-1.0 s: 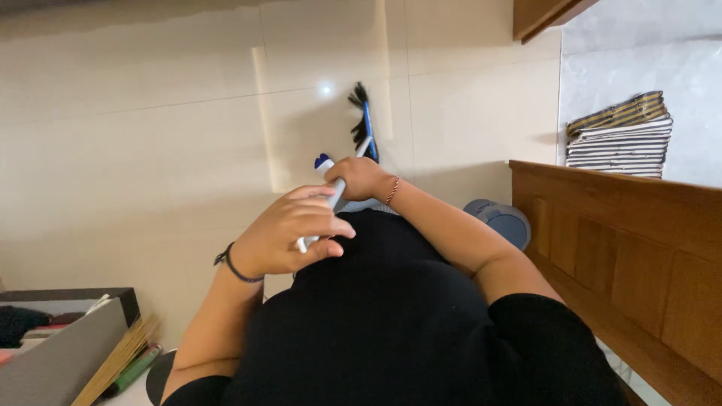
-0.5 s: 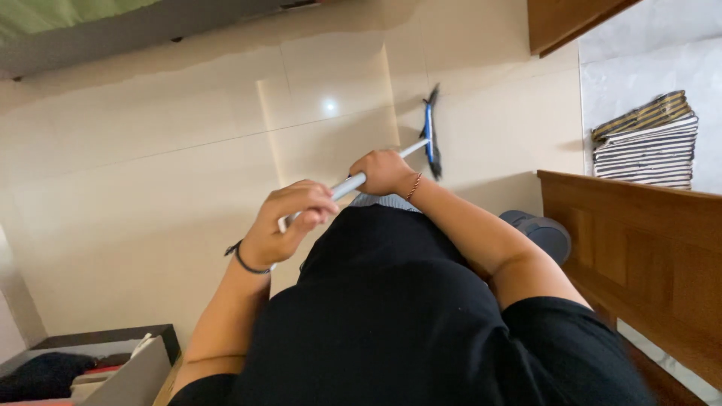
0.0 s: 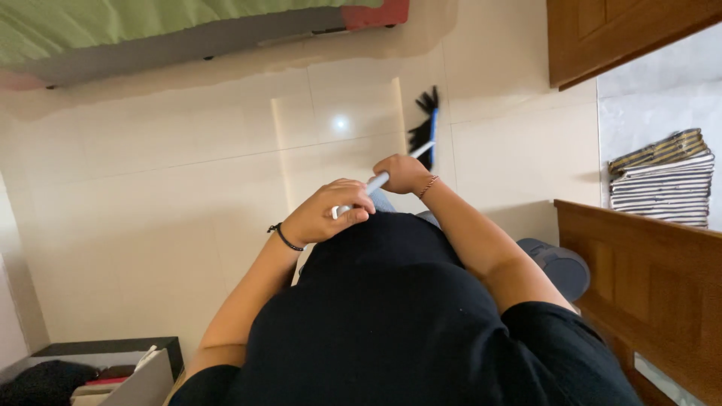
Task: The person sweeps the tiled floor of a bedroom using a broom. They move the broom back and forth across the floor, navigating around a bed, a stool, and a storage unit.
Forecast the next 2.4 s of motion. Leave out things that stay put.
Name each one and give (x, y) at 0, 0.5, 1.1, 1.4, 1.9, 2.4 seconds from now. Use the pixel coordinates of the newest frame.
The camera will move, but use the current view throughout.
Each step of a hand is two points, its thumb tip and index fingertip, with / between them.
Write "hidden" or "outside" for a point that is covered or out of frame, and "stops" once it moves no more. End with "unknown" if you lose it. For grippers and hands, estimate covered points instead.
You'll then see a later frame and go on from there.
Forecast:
broom with gray handle and blue head: (420, 151) (426, 77) outside outside outside (637, 102)
left hand: (368, 214)/(367, 213) (414, 190)/(406, 178) (586, 35)/(571, 37) (579, 14)/(571, 6) outside (686, 30)/(663, 39)
right hand: (372, 184)/(385, 183) (373, 128)/(391, 132) (477, 59)/(494, 66) (471, 27)/(485, 35) (519, 11)/(528, 29) (547, 96)/(539, 120)

